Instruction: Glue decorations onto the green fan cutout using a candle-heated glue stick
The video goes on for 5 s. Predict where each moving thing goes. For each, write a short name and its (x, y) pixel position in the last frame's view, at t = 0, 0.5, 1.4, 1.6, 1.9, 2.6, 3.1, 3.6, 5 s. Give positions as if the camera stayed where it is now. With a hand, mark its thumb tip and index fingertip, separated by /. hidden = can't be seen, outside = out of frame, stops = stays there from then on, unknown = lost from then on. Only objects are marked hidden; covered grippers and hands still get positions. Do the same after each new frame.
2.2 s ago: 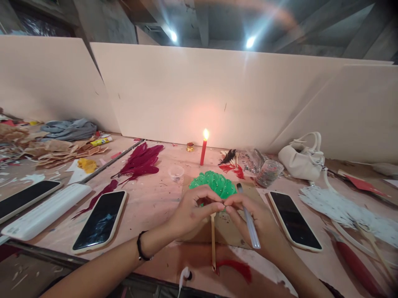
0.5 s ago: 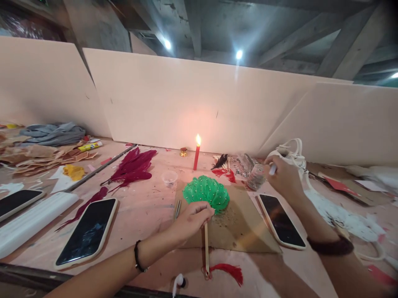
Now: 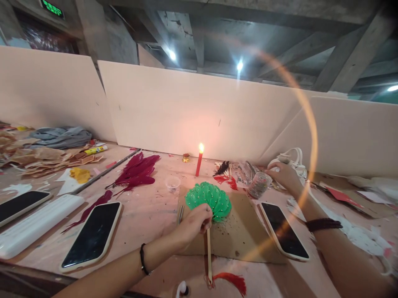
translucent glue stick: (274, 170) (251, 163) (214, 153) (214, 154) (212, 155) (235, 200) (238, 209) (251, 195) (240, 201)
metal tweezers: (181, 214) hidden hidden hidden hidden hidden hidden hidden (218, 213)
left hand: (213, 214)/(207, 221) (214, 211)/(211, 213) (210, 202)/(208, 206) (207, 198)/(204, 205) (204, 197)/(199, 208) (214, 205)/(211, 210) (223, 217)/(218, 223) (186, 209)/(178, 209) (216, 212)/(220, 212)

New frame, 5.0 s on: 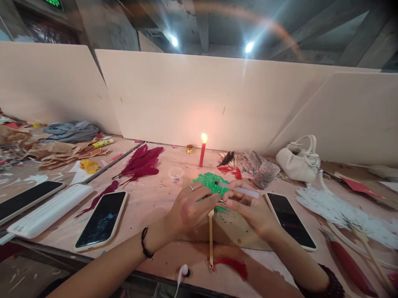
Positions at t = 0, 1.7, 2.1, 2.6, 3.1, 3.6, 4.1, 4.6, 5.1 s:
translucent glue stick: (241, 190) (287, 207) (282, 205) (284, 188) (265, 231) (257, 235) (255, 238) stops
metal tweezers: (218, 202) hidden hidden (203, 204) (205, 214) (204, 216) (214, 203) stops
left hand: (216, 201)/(220, 201) (213, 198)/(216, 201) (213, 198)/(216, 202) (217, 200)/(216, 210) (217, 200)/(219, 213) (219, 203)/(220, 221) stops
right hand: (227, 200)/(231, 191) (287, 196)/(292, 215) (292, 191)/(290, 211) (317, 180)/(271, 179) (228, 204)/(241, 202) (228, 212)/(239, 214) (226, 214)/(236, 214) stops

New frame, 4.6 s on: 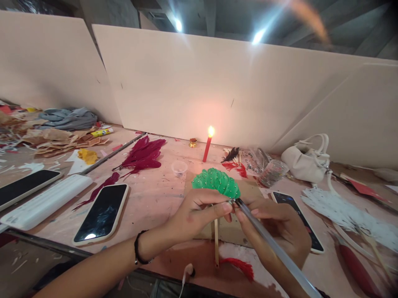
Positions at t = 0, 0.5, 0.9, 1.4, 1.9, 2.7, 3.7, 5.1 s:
translucent glue stick: (275, 246) (278, 247) (281, 247) (284, 245) (295, 243) (231, 257) (212, 242) (213, 241)
metal tweezers: (226, 203) (227, 203) (227, 203) (228, 204) (228, 203) hidden (206, 201) (208, 200)
left hand: (234, 207)/(233, 224) (234, 205)/(231, 224) (235, 205)/(228, 225) (236, 205)/(229, 226) (235, 204)/(227, 224) (208, 195)/(202, 204) (209, 199)/(202, 207) (209, 198)/(202, 208)
right hand: (238, 213)/(252, 216) (241, 214)/(252, 219) (244, 215)/(257, 219) (247, 211)/(260, 217) (250, 209)/(264, 222) (223, 237)/(215, 225) (209, 237)/(206, 223) (208, 236)/(206, 223)

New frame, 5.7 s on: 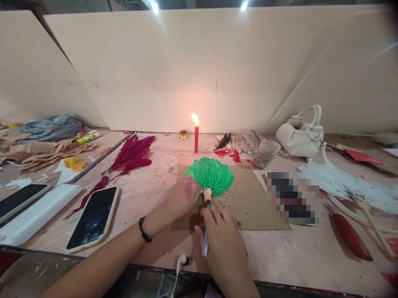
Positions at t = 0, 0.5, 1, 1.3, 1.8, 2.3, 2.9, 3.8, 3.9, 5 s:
left hand: (199, 189)/(195, 200) (199, 190)/(195, 200) (199, 192)/(197, 200) (198, 191)/(196, 198) (198, 191)/(195, 200) (199, 191)/(196, 200) (199, 193)/(197, 199) (199, 194)/(197, 199) (199, 194)/(197, 199) (166, 164)/(169, 167)

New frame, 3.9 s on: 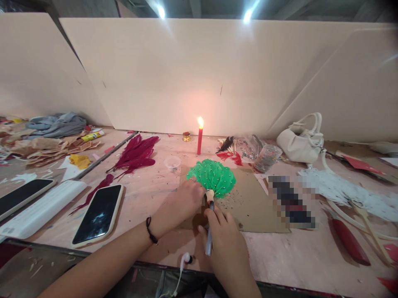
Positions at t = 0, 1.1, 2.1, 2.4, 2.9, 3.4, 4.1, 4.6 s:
translucent glue stick: (210, 229) (210, 230) (209, 230) (218, 230) (266, 213) (245, 204) (244, 203) (242, 207)
left hand: (201, 195)/(199, 199) (171, 163)/(173, 167) (171, 161)/(172, 163) (178, 159)/(179, 162) (226, 185)/(220, 194) (223, 180)/(219, 190) (223, 186)/(222, 194) (221, 187)/(219, 195)
right hand: (206, 226)/(202, 213) (206, 225)/(203, 215) (206, 226)/(202, 214) (207, 220)/(210, 212) (238, 189)/(230, 184) (227, 187)/(223, 186) (228, 186)/(223, 189) (225, 190)/(221, 191)

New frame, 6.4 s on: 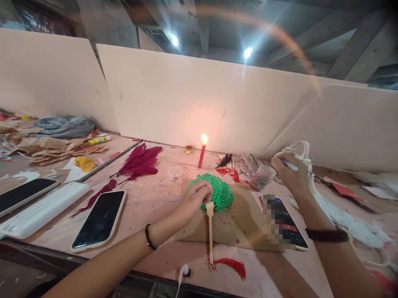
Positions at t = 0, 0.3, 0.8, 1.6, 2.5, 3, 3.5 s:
translucent glue stick: (289, 164) (282, 164) (246, 207) (250, 204) (256, 208) (254, 204) (250, 203)
left hand: (213, 189)/(209, 198) (210, 189)/(206, 194) (225, 197)/(220, 203) (188, 190)/(190, 194) (218, 202)/(228, 200) (223, 209)/(231, 206) (221, 208)/(230, 206)
right hand: (274, 161)/(272, 164) (267, 159)/(273, 163) (225, 198)/(221, 198) (233, 191)/(231, 194) (229, 198)/(228, 203) (230, 204)/(229, 206) (228, 205)/(228, 207)

